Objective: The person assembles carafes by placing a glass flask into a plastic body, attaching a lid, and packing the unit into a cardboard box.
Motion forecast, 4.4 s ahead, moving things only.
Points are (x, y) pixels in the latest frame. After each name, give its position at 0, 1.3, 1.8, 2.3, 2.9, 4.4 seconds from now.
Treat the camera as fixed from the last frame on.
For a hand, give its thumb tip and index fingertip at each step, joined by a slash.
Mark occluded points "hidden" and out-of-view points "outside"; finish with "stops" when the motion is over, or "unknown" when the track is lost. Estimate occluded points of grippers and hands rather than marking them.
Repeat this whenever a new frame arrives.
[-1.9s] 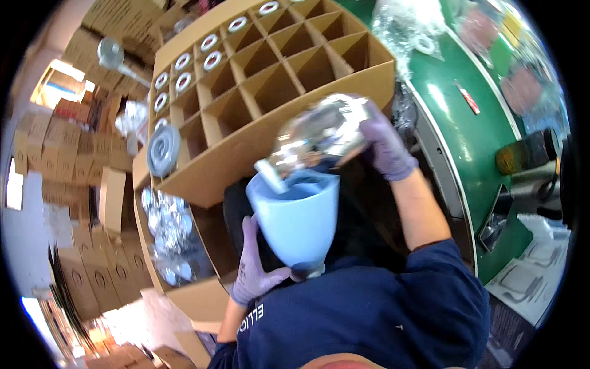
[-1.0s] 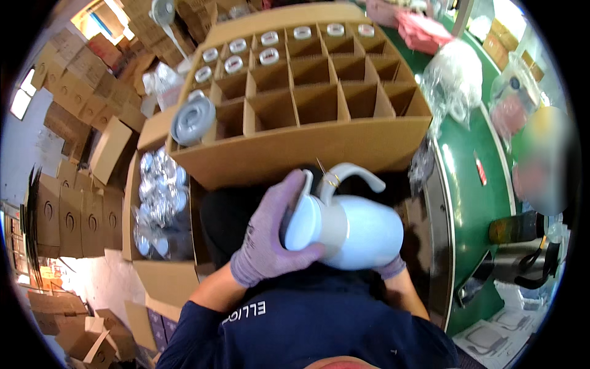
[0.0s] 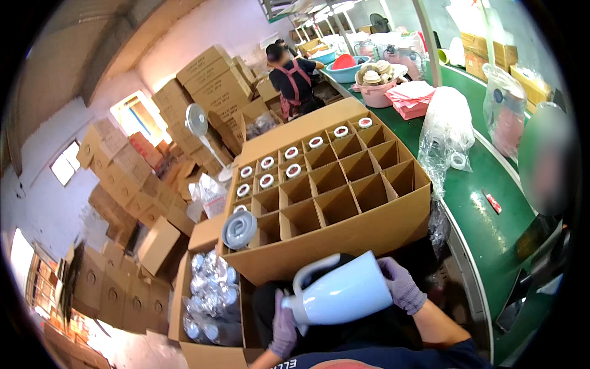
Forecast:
light blue carafe body: (339, 293) (320, 311) (323, 307) (323, 310) (321, 308) (329, 307)
round grey lid: (239, 229) (304, 276) (313, 273) (317, 276) (316, 278) (319, 272)
left hand: (289, 304)/(294, 294) (295, 298)/(309, 292) (299, 282)/(305, 265) (301, 278)/(309, 262) (300, 273)/(307, 257) (215, 322)/(193, 326)
right hand: (371, 280)/(371, 268) (341, 283)/(336, 284) (342, 286)/(332, 261) (324, 296)/(317, 277) (328, 292)/(330, 265) (344, 229)/(344, 228)

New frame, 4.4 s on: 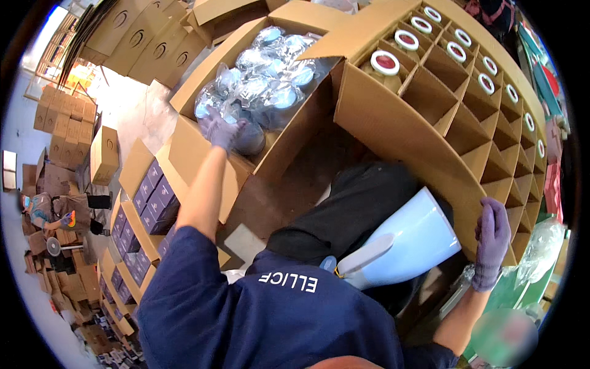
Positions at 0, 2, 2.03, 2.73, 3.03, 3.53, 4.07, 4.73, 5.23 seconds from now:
light blue carafe body: (403, 244) (403, 244) (403, 244) (403, 244) (400, 249) (518, 264) hidden (488, 365) (488, 365)
clear plastic bag: (242, 132) (521, 190) (516, 192) (450, 211) (407, 219) (522, 276) hidden (490, 363) (490, 363)
light blue carafe body: (245, 137) (258, 141) (258, 141) (258, 141) (258, 141) (268, 124) (279, 107) (432, 279) (456, 249)
left hand: (239, 114)/(209, 104) (464, 151)/(479, 91) (463, 144)/(473, 85) (347, 223)/(351, 223) (275, 250)/(284, 242) (271, 92)/(256, 81) (373, 108)/(364, 86) (363, 215)/(374, 199) (420, 178)/(435, 178)
right hand: (486, 210)/(483, 205) (517, 229)/(527, 199) (513, 233)/(523, 201) (400, 290)/(403, 284) (373, 292)/(368, 277) (529, 310)/(530, 306) unknown

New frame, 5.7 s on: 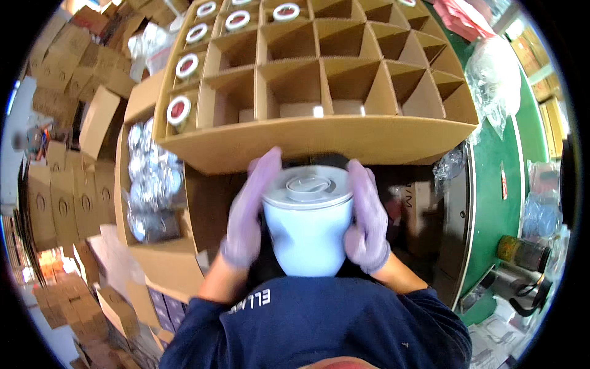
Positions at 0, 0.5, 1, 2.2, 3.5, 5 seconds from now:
light blue carafe body: (309, 231) (309, 233) (300, 233) (300, 233) (365, 254) (346, 233)
round grey lid: (308, 186) (306, 184) (280, 136) (201, 73) stops
silver glass flask: (286, 13) (286, 13) (286, 13) outside (417, 191) hidden
left hand: (264, 190)/(269, 156) (253, 238)/(281, 194) (249, 149)/(252, 116) (226, 90)/(128, 49) (313, 305)/(290, 223) (284, 256)/(263, 202)
right hand: (353, 219)/(347, 175) (356, 209)/(352, 165) (327, 123)/(322, 83) outside (454, 194)/(441, 162) (399, 230)/(395, 205)

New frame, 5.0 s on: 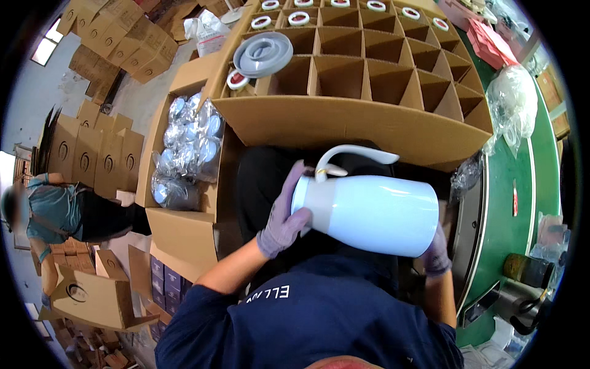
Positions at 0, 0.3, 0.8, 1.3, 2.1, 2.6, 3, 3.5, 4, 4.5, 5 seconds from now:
light blue carafe body: (367, 212) (352, 216) (343, 205) (348, 207) (352, 217) (351, 208) (350, 203) (341, 203) stops
round grey lid: (263, 54) (263, 54) (283, 49) (354, 162) (356, 175) (355, 166) (354, 161) (346, 160) (350, 159) stops
silver glass flask: hidden (366, 185) (352, 175) hidden hidden hidden hidden hidden hidden hidden hidden
left hand: (310, 218)/(298, 169) (292, 214)/(284, 209) (275, 64)/(248, 41) (328, 174)/(342, 165) (340, 175)/(334, 166) (339, 162)/(338, 155) (325, 153)/(334, 140) (317, 136)/(330, 129) (325, 150)/(342, 140) (332, 148)/(347, 143) (336, 153)/(351, 143)
right hand: (415, 222)/(413, 201) (373, 193)/(375, 183) (367, 152)/(371, 155) (381, 177)/(367, 171) (376, 159)/(357, 152) (391, 162)/(373, 161) (394, 158)/(368, 145) (390, 182)/(366, 141) (386, 190)/(375, 140) (390, 189)/(375, 139) (387, 163)/(370, 138)

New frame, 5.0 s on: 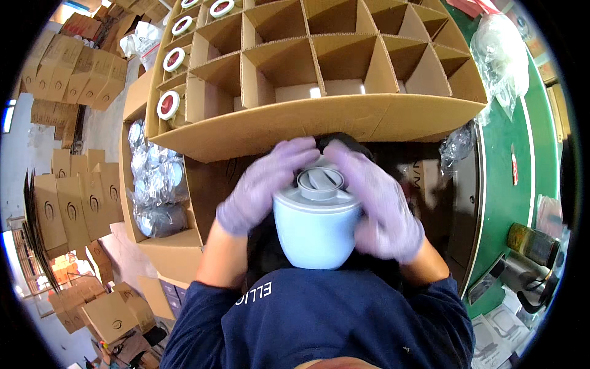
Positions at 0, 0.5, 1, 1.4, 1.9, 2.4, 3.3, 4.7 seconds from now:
light blue carafe body: (316, 232) (318, 248) (326, 284) (315, 216) (320, 221) stops
round grey lid: (319, 185) (319, 212) (332, 313) (308, 172) (322, 176) (322, 176) (322, 176) hidden
clear plastic bag with printed text: hidden hidden (170, 190) (170, 190) (131, 177) (232, 90) (310, 87) (323, 203)
left hand: (296, 176)/(316, 152) (307, 177)/(330, 144) (323, 217)/(319, 214) (211, 197)/(193, 179) (121, 174)/(126, 175) (233, 188)/(127, 117) (269, 165)/(275, 149) (286, 256)/(288, 248)
right hand: (360, 192)/(336, 152) (371, 237)/(339, 212) (375, 285)/(367, 270) (377, 158)/(362, 145) (402, 148)/(407, 84) outside (382, 147)/(378, 136) (346, 277)/(346, 266)

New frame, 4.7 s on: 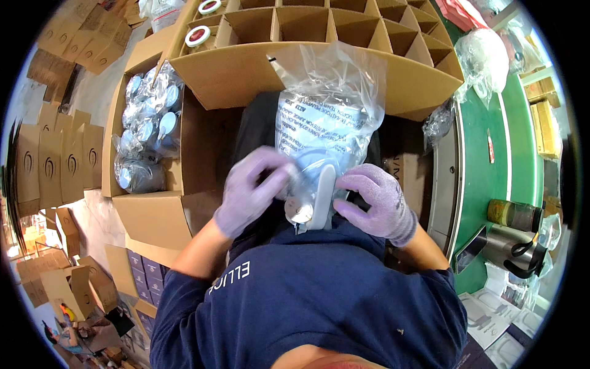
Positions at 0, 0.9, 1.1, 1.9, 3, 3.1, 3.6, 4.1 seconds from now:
light blue carafe body: (315, 157) (306, 146) (315, 156) (321, 147) (325, 136) (325, 136) (318, 162) (513, 100)
clear plastic bag with printed text: (327, 120) (327, 104) (325, 119) (344, 121) (345, 83) (351, 86) (328, 150) (511, 101)
left hand: (285, 174)/(286, 169) (364, 180)/(361, 172) (320, 262)/(314, 255) (300, 116)/(299, 115) (302, 119)/(299, 110) (307, 131)/(305, 120) (276, 252)/(282, 244) (200, 188)/(203, 181)
right hand: (344, 199)/(347, 182) (337, 208)/(343, 194) (372, 203)/(374, 196) (299, 238)/(291, 218) (329, 149)/(336, 126) (333, 149)/(343, 130) (318, 230)/(304, 217) (525, 120)/(525, 119)

